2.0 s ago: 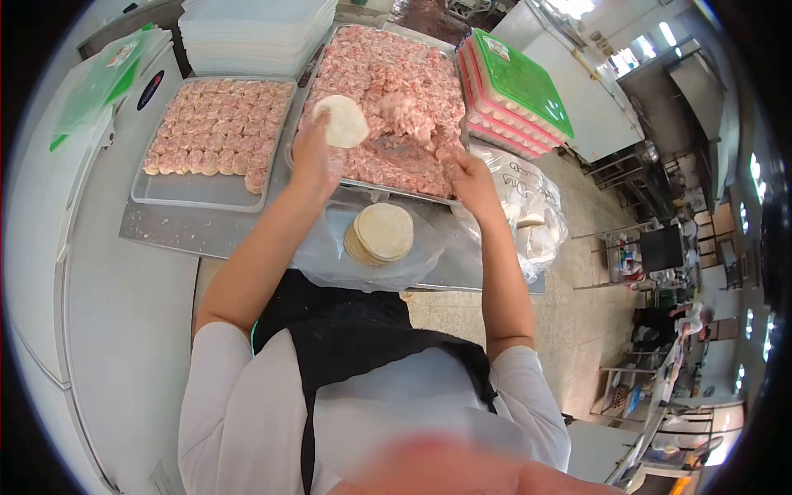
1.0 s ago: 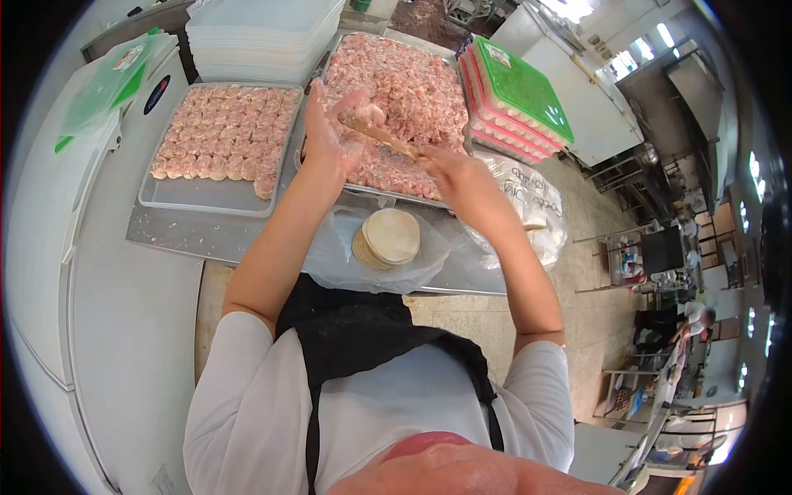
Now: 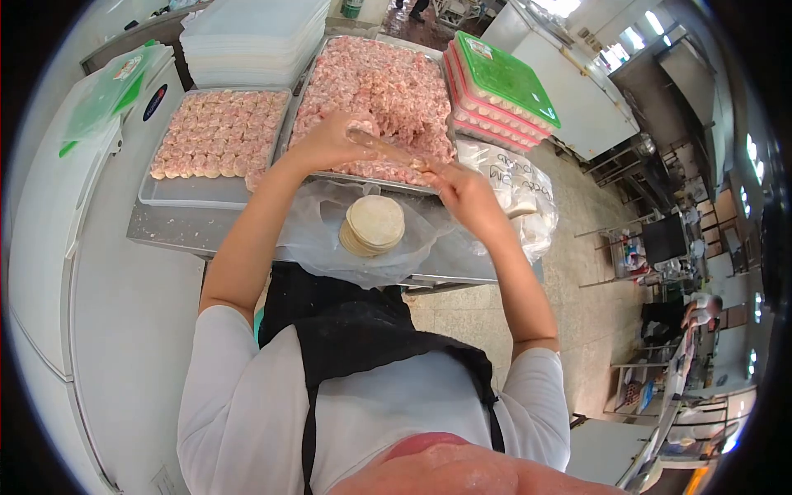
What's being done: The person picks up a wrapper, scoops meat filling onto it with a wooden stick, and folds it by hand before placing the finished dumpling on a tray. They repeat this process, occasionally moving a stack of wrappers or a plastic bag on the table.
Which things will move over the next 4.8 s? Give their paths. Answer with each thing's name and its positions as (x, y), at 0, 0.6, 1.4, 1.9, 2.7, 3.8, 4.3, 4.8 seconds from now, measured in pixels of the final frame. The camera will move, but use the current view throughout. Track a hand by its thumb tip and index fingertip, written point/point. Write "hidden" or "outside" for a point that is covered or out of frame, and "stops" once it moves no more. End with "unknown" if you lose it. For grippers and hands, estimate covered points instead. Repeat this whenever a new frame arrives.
wooden filling stick: (394, 152) (383, 148) (429, 133) (425, 124) (430, 122) (435, 114) (417, 146) (424, 144)
round dumpling wrapper: (360, 131) (360, 131) (205, 156) (192, 180) (247, 192) (253, 194) stops
round dumpling wrapper: hidden hidden hidden hidden hidden (376, 223) (384, 227) (375, 203)
left hand: (372, 154)/(367, 128) (368, 162)/(367, 135) (215, 172)/(208, 149) (196, 185)/(183, 149) (238, 199)/(246, 153) (221, 188)/(223, 150) (385, 229)/(394, 217) (374, 176)/(378, 176)
right hand: (438, 179)/(437, 165) (433, 173)/(432, 154) (426, 153)/(418, 150) (428, 153)/(419, 151) (433, 156)/(422, 151) (470, 117)/(477, 119) (438, 161)/(439, 162) (457, 145)/(460, 149)

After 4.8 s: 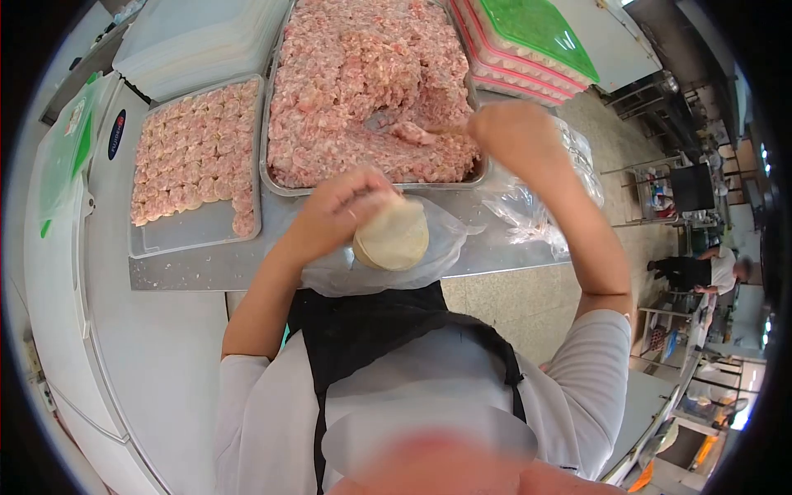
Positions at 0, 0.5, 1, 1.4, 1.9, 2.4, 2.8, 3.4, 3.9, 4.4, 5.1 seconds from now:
wooden filling stick: (443, 130) (429, 127) (428, 123) (418, 116) (383, 94) (406, 161) (432, 146) (387, 140) (390, 144) (377, 137) (445, 124)
round dumpling wrapper: (389, 215) (301, 132) (345, 116) (333, 107) (311, 95) (356, 138) (351, 124) (344, 120) (334, 134) (305, 122) (219, 209)
left hand: (382, 202)/(388, 197) (270, 123)/(283, 107) (306, 107)/(332, 90) (265, 103)/(316, 71) (268, 77)/(306, 62) (375, 181)/(358, 125) (374, 158)/(344, 111) (373, 151)/(349, 109) (352, 170)/(350, 119) (323, 148)/(308, 107) (224, 213)/(200, 181)
right hand: (487, 129)/(492, 134) (461, 142)/(461, 140) (441, 141)/(431, 145) (467, 160)/(465, 142) (443, 141)/(437, 123) (445, 192)/(435, 181) (470, 171)/(473, 158) (447, 178)/(443, 156) (459, 170)/(454, 151) (443, 175)/(436, 149) (478, 165)/(472, 148)

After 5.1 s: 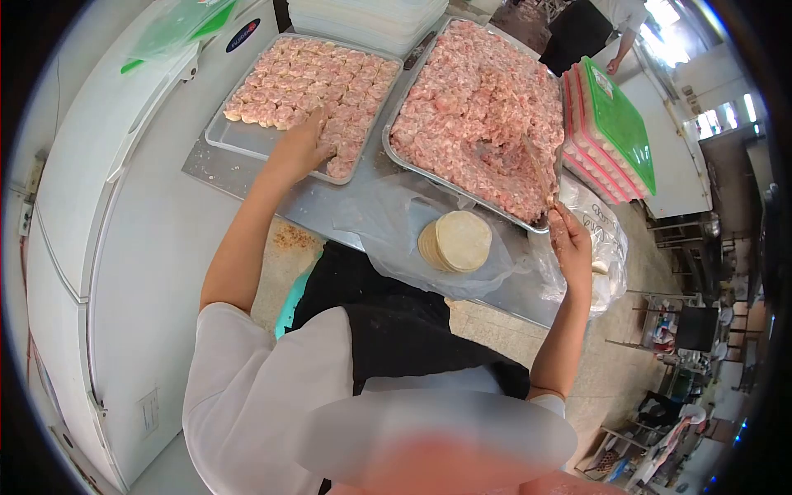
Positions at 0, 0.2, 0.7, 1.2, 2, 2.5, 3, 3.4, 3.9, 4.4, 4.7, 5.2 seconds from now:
wooden filling stick: (540, 173) (524, 156) (550, 130) (535, 171) (527, 165) (501, 167) (497, 164) (490, 166) (494, 168) (495, 171) (498, 173) (510, 188)
round dumpling wrapper: hidden hidden (458, 243) (465, 244) (446, 175) (427, 131) (402, 126) (392, 114) (397, 116) (405, 118) stops
left hand: (328, 149)/(322, 111) (325, 151)/(326, 113) (313, 140)/(317, 108) (476, 250)/(486, 236) (458, 173)/(460, 166) (445, 121)/(449, 114) (415, 111)/(423, 101) (398, 93)/(403, 89) (407, 100)/(411, 95) (418, 102)/(421, 97) (415, 102)/(419, 98) (415, 110)/(422, 102)
right hand: (552, 214)/(550, 200) (549, 197)/(545, 191) (575, 145)/(579, 149) (565, 188)/(567, 191) (551, 180)/(551, 183) (522, 186)/(523, 187) (513, 182)/(514, 187) (504, 184)/(508, 189) (511, 184)/(512, 188) (511, 186)/(513, 192) (513, 191)/(517, 195) (523, 212)/(522, 214)

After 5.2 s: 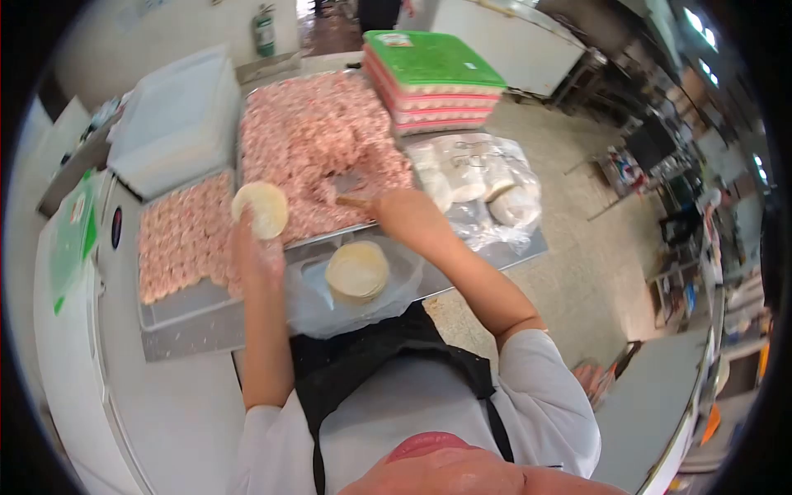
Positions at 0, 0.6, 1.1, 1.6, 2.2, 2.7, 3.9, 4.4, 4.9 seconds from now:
wooden filling stick: (355, 203) (354, 202) (352, 203) (352, 201) (350, 204) (372, 174) (308, 169) (335, 175) (364, 175)
round dumpling wrapper: (260, 210) (260, 210) (256, 211) (252, 201) (257, 199) (248, 200) (254, 218) (263, 200) (307, 174)
left hand: (243, 210)/(247, 197) (247, 207)/(251, 197) (243, 209)/(245, 197) (237, 192)/(241, 185) (250, 191)/(252, 186) (237, 192)/(242, 187) (244, 213)/(243, 202) (253, 197)/(252, 180) (262, 177)/(291, 149)
right hand: (379, 211)/(382, 212) (385, 211)/(387, 213) (382, 210)/(385, 212) (381, 213)/(384, 215) (378, 214)/(383, 216) (407, 164)/(410, 166) (316, 166)/(320, 162) (347, 172)/(349, 178) (387, 180)/(387, 173)

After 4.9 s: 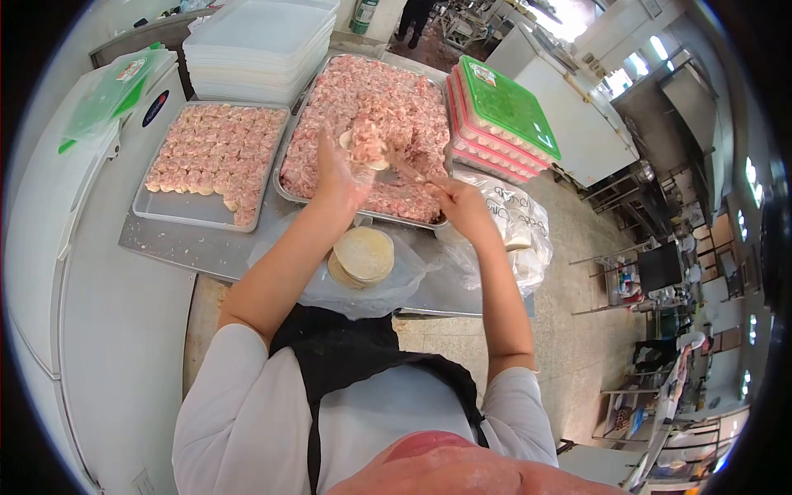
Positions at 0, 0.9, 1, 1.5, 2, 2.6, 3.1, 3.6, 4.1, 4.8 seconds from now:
wooden filling stick: (413, 173) (399, 169) (385, 173) (408, 183) (389, 179) (387, 152) (410, 149) (409, 149) (356, 121) (343, 144)
round dumpling wrapper: (365, 147) (354, 146) (355, 149) (362, 160) (355, 163) (309, 139) (214, 204) (223, 212) stops
left hand: (325, 128)/(362, 118) (368, 161)/(367, 116) (365, 180)/(374, 146) (366, 187)/(360, 160) (361, 198)/(363, 170) (324, 154)/(319, 138) (215, 217)/(212, 176) (212, 210)/(217, 180) (252, 221)/(253, 204) (244, 261)/(246, 253)
right hand: (432, 187)/(433, 182) (426, 196)/(415, 193) (414, 201)/(405, 198) (431, 208)/(433, 195) (428, 207)/(426, 196) (413, 190)/(409, 174) (420, 187)/(411, 183) (419, 192)/(412, 183) (390, 133)/(392, 129) (365, 145)/(376, 147)

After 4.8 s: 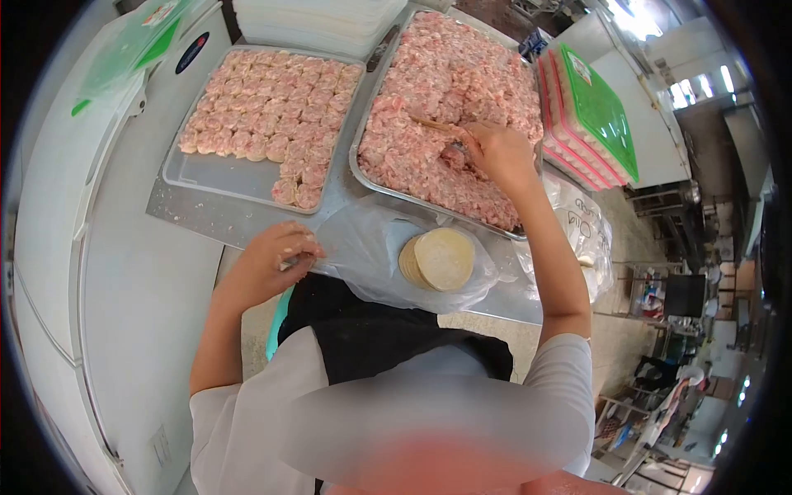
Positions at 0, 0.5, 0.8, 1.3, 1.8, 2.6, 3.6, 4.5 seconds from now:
wooden filling stick: (438, 126) (481, 90) (461, 98) (479, 94) (451, 140) (545, 165) (514, 171) (535, 212)
round dumpling wrapper: (445, 257) (445, 257) (452, 260) (452, 229) (392, 183) (489, 129) (467, 138) (453, 138)
left hand: (311, 264)/(314, 256) (461, 239)/(474, 225) (446, 280)/(457, 261) (446, 223)/(450, 218) (391, 180)/(400, 165) (487, 110)/(499, 108) (487, 159)/(482, 105) (469, 184)/(463, 127)
right hand: (465, 135)/(476, 138) (512, 107)/(518, 112) (481, 109)/(491, 114) (501, 105)/(511, 111) (471, 147)/(480, 152) (553, 180)/(536, 187) (547, 222)/(536, 213) (548, 254)/(544, 233)

